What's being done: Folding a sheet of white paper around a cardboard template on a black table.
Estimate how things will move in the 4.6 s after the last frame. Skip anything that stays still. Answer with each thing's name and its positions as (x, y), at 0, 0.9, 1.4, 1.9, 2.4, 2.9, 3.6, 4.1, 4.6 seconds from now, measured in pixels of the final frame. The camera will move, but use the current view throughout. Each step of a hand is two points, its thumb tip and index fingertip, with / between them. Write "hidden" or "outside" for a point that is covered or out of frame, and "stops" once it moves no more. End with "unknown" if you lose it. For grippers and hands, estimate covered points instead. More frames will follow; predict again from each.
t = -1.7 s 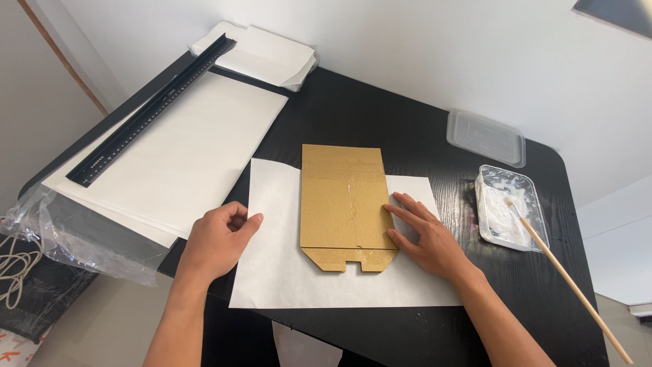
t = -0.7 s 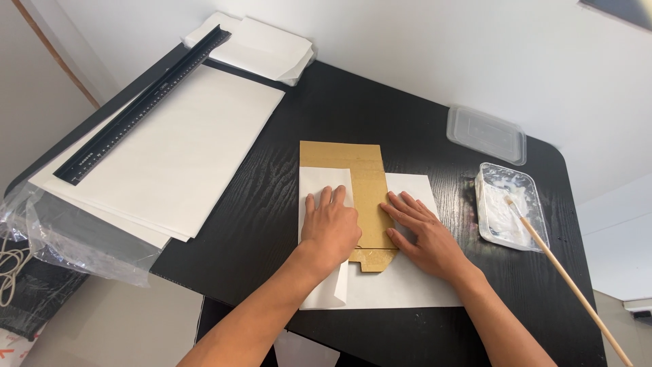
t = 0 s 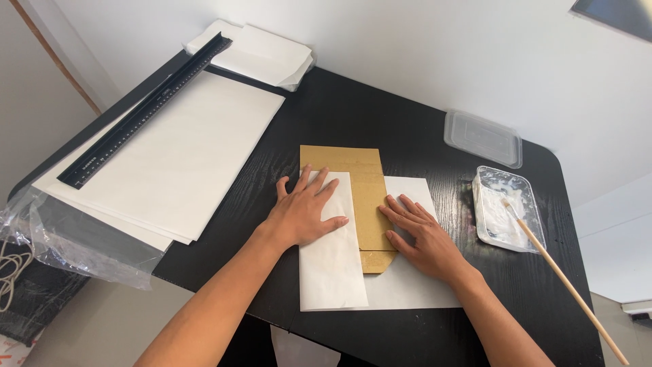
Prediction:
left hand: (348, 217)/(335, 184) (361, 228)/(352, 192) (362, 229)/(351, 190) (362, 230)/(351, 191) (362, 232)/(351, 191) (364, 233)/(352, 191) (346, 219)/(345, 202) (338, 213)/(343, 192) (339, 214)/(344, 189)
right hand: (387, 232)/(379, 207) (387, 232)/(378, 207) (387, 232)/(378, 206) (392, 222)/(397, 194) (415, 220)/(434, 185) (415, 218)/(426, 199) (357, 209)/(356, 217) (343, 225)/(342, 196) (340, 221)/(343, 189)

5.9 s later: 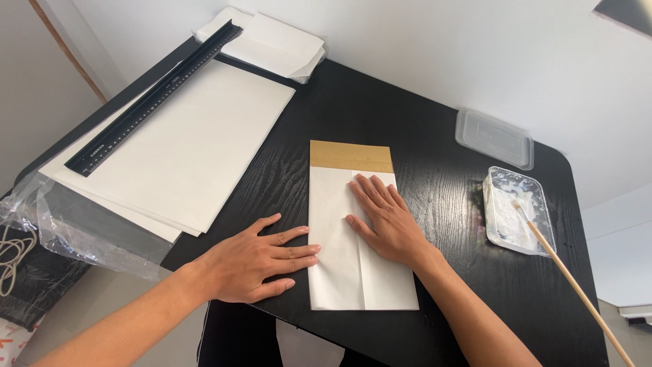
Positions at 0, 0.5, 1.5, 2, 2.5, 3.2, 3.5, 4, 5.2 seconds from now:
left hand: (293, 283)/(318, 259) (288, 316)/(315, 298) (335, 220)/(347, 198) (337, 222)/(349, 198) (320, 200)/(334, 185) (297, 273)/(320, 257) (295, 281)/(319, 266) (286, 312)/(315, 298) (323, 225)/(333, 219)

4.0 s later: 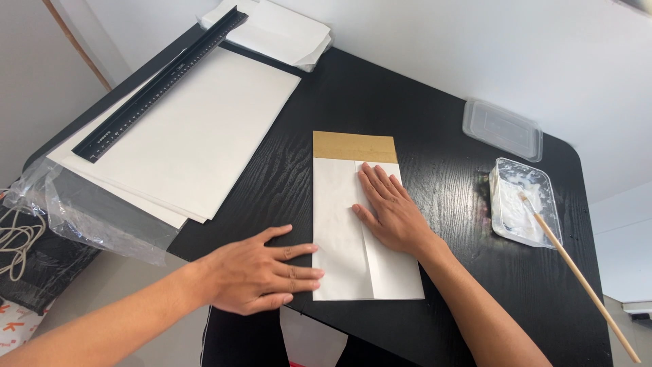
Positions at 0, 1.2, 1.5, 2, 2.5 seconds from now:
brown cardboard template: (358, 197) (348, 201) (347, 200) (346, 202) (335, 200)
left hand: (291, 299)/(319, 286) (327, 215)/(337, 208) (331, 203)/(346, 196) (335, 207)/(353, 204) (329, 213)/(344, 204)
right hand: (356, 207)/(360, 170) (350, 209)/(345, 177) (354, 206)/(346, 178) (364, 198)/(363, 169) (378, 236)/(399, 214)

